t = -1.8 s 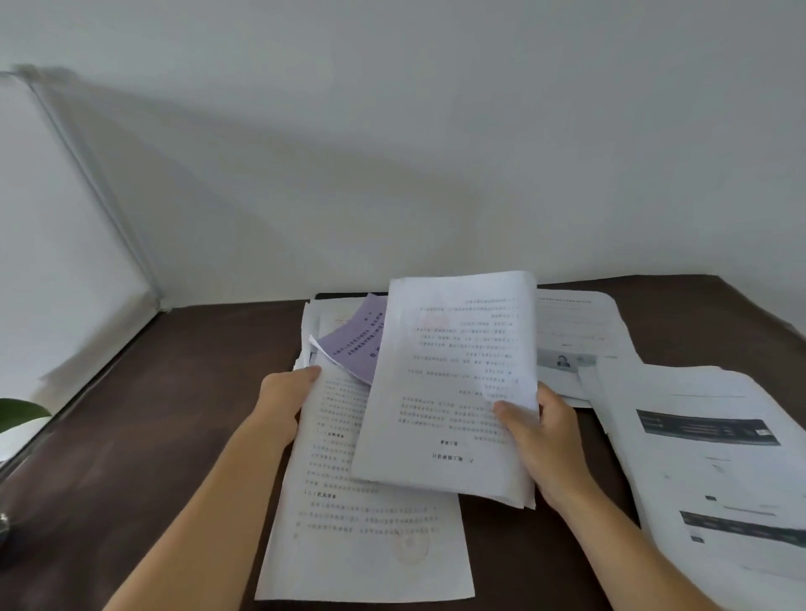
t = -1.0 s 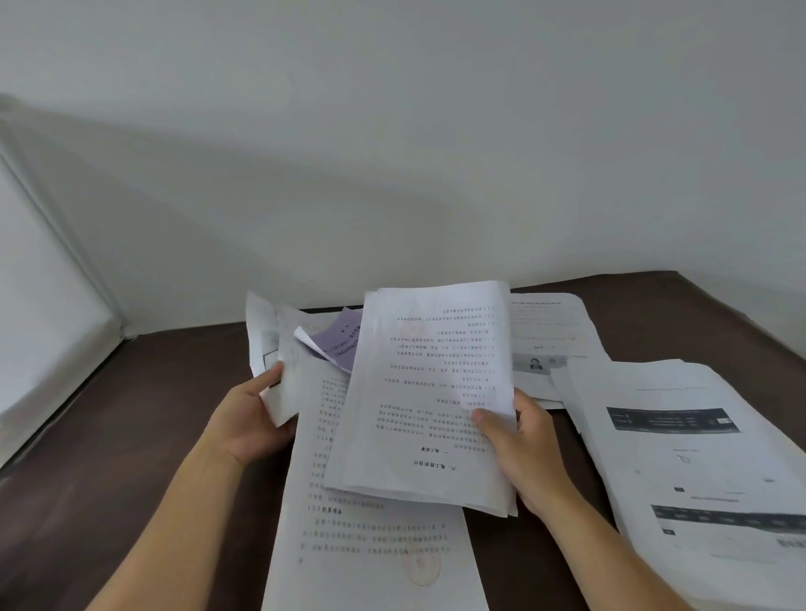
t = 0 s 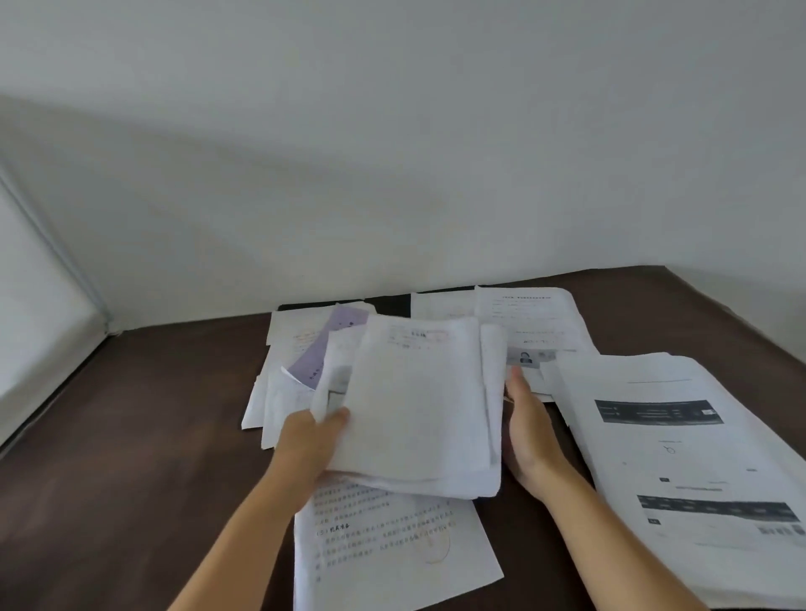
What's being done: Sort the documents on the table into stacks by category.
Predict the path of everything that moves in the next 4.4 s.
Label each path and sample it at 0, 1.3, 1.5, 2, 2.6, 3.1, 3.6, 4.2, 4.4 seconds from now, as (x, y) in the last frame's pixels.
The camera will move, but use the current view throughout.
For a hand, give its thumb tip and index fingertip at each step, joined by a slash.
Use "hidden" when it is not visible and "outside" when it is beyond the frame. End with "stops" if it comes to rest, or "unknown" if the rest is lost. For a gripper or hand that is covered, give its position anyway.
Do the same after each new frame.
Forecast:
purple cover sheet: (322, 348) (322, 348) (322, 348) (322, 348) (322, 348) (342, 354) (340, 352) (444, 312) (444, 312)
white pages with signature block: (409, 401) (414, 363) (407, 365) (585, 388) (687, 449) stops
white pages with ID photo: (535, 334) (535, 334) (535, 334) (535, 334) (535, 334) (526, 327) (484, 286) (320, 378) (260, 386)
white text pages with red stamp: (384, 514) (384, 514) (384, 514) (384, 514) (384, 514) (384, 514) (384, 514) (384, 514) (339, 505)
left hand: (343, 407)/(342, 415) (301, 338)/(333, 333) (320, 354)/(336, 337) (494, 371)/(504, 372) (498, 371)/(495, 357) (354, 398)/(352, 390) (364, 396)/(367, 391) (302, 398)/(287, 385) (265, 405)/(243, 394)
right hand: (502, 370)/(465, 380) (495, 367)/(495, 326) (485, 373)/(480, 345) (654, 364)/(624, 335) (607, 386)/(612, 344) (460, 389)/(479, 363) (518, 307)/(510, 300) (366, 482)/(369, 405) (365, 471)/(425, 404)

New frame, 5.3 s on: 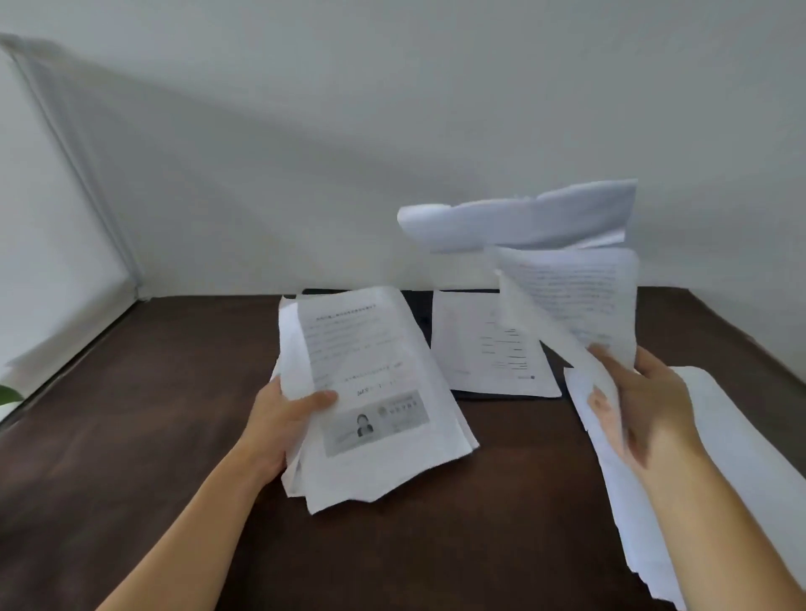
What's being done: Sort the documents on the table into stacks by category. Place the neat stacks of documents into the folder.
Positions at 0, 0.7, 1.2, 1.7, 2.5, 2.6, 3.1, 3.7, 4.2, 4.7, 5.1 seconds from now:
white pages with ID photo: (368, 393) (343, 402) (322, 240) hidden hidden hidden hidden hidden hidden hidden hidden
white text pages with red stamp: (567, 296) (416, 434) (446, 291) (443, 348) (677, 445) (688, 466) (680, 459) stops
white form pages with sparse print: (489, 346) (489, 346) (489, 346) (489, 346) (489, 346) (489, 346) (489, 346) (493, 329) (432, 408) (445, 414) (412, 431)
white pages of dense text: hidden (372, 345) (372, 345) (372, 345) (372, 345) (372, 345) (372, 345) (408, 367) (353, 462) (435, 516) (400, 552)
left hand: (338, 398)/(327, 373) (379, 387)/(374, 391) (366, 334)/(391, 303) (412, 353)/(396, 325) (603, 428)/(587, 404) (619, 441)/(606, 424) (375, 373)/(365, 354) (372, 404)/(366, 407) (336, 384)/(329, 371) (363, 391)/(359, 376) (320, 377)/(321, 371)
right hand: (588, 349)/(586, 341) (458, 426)/(457, 411) (505, 320)/(518, 276) (497, 371)/(495, 326) (755, 420)/(740, 387) (768, 452)/(768, 409) (454, 395)/(472, 359) (518, 363)/(514, 373) (389, 474)/(410, 435) (464, 424)/(508, 406) (440, 441)/(477, 402)

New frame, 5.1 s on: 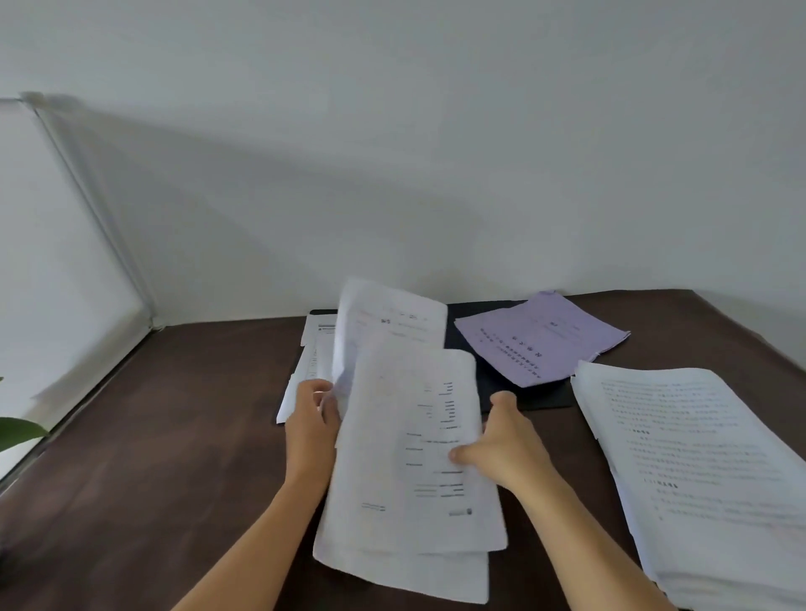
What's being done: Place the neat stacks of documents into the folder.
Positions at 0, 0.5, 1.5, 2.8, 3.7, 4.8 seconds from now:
white form pages with sparse print: (419, 447) (456, 368) (684, 480) (486, 382) (526, 487) (526, 487)
white pages of dense text: (409, 567) (453, 497) hidden hidden hidden hidden
loose stack of signed white pages: (312, 359) (312, 359) (312, 359) (312, 359) (312, 359) (372, 327)
left hand: (328, 397)/(329, 391) (384, 378)/(366, 355) (592, 453)/(590, 446) (408, 391)/(409, 356) (394, 410)/(392, 389) (340, 357)/(324, 341)
right hand: (448, 456)/(484, 415) (529, 367)/(524, 367) (734, 442)/(716, 409) (554, 387)/(544, 358) (573, 442)/(578, 400) (434, 363)/(457, 336)

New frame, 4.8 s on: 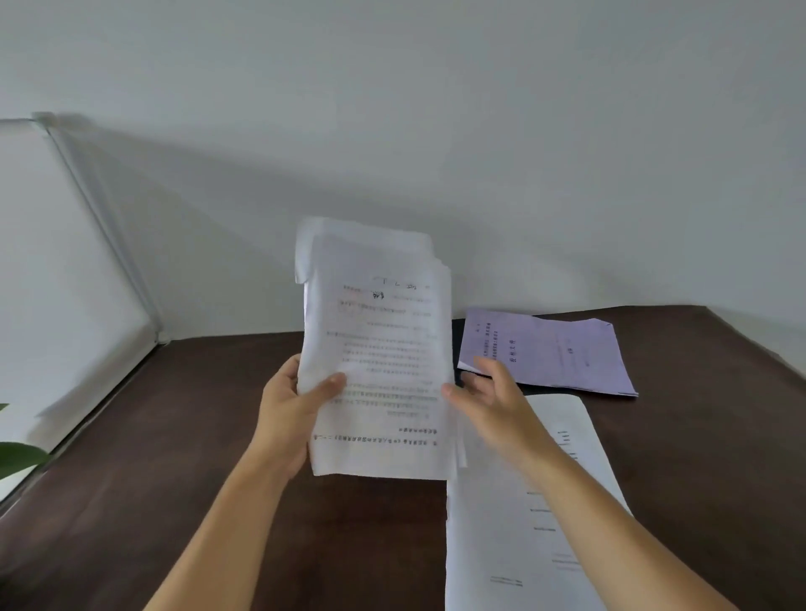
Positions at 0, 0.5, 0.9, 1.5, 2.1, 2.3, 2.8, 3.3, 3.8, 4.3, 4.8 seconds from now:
purple cover sheet: (545, 352) (545, 352) (545, 352) (545, 352) (516, 343) (505, 480) (510, 500) (475, 254) (469, 408) stops
loose stack of signed white pages: (380, 353) (505, 348) (547, 426) (510, 512) (506, 510) (506, 510) outside hidden hidden hidden hidden
left hand: (346, 377)/(330, 360) (427, 362)/(422, 338) (442, 371)/(440, 347) (429, 454)/(423, 463) (401, 432)/(413, 438) (408, 431)/(404, 475) (431, 482)/(439, 463) (391, 312)/(393, 326) (377, 373)/(393, 352) (371, 349)/(376, 328) (376, 287)/(387, 300)
right hand: (443, 385)/(466, 356) (580, 355)/(586, 322) (600, 370)/(591, 337) (547, 422)/(545, 419) (542, 398)/(513, 381) (425, 501)/(414, 498) (544, 474)/(539, 467) (564, 292)/(597, 279) (535, 391)/(529, 364) (591, 289)/(571, 279) (545, 270)/(552, 275)

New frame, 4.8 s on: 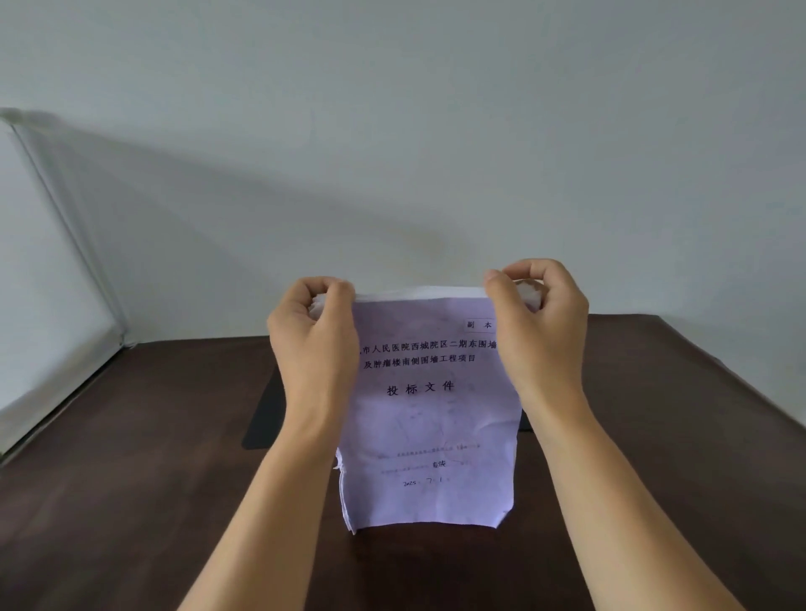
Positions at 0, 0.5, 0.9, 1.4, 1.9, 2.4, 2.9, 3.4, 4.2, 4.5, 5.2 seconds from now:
purple cover sheet: (426, 409) (432, 412) (426, 396) (425, 403) (501, 403) (516, 429) (480, 452) (472, 457) (464, 468) (470, 465) (470, 465)
green folder with black interior: (266, 416) (266, 416) (266, 416) (266, 416) (383, 385) (385, 480) stops
left hand: (340, 288)/(349, 301) (355, 369)/(355, 360) (342, 395)/(351, 404) (344, 399)/(345, 409) (388, 430)/(384, 411) (418, 444)/(391, 449) (380, 436)/(379, 402) (381, 435)/(408, 424) (383, 437)/(406, 425) (386, 432)/(388, 419) (259, 456)/(225, 453)
right hand: (496, 274)/(503, 280) (498, 371)/(483, 344) (492, 375)/(496, 390) (478, 381)/(470, 373) (552, 386)/(547, 375) (561, 409)/(548, 400) (524, 434)/(516, 435) (520, 432)/(515, 436) (397, 490)/(400, 413) (390, 497)/(397, 409) (459, 487)/(474, 436)

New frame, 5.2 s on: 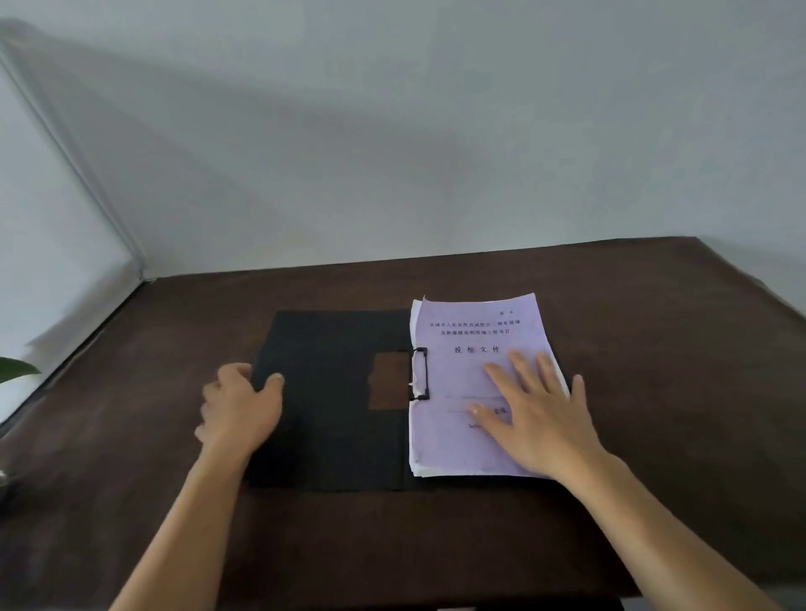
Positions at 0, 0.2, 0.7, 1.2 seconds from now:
green folder with black interior: (403, 397) (398, 383) (479, 363) (530, 312)
left hand: (278, 376)/(247, 374) (220, 335)/(243, 341) (433, 334)/(437, 344) (385, 363)/(386, 352)
right hand: (474, 403)/(490, 358) (480, 387)/(498, 345) (581, 323)/(561, 309) (453, 369)/(503, 329)

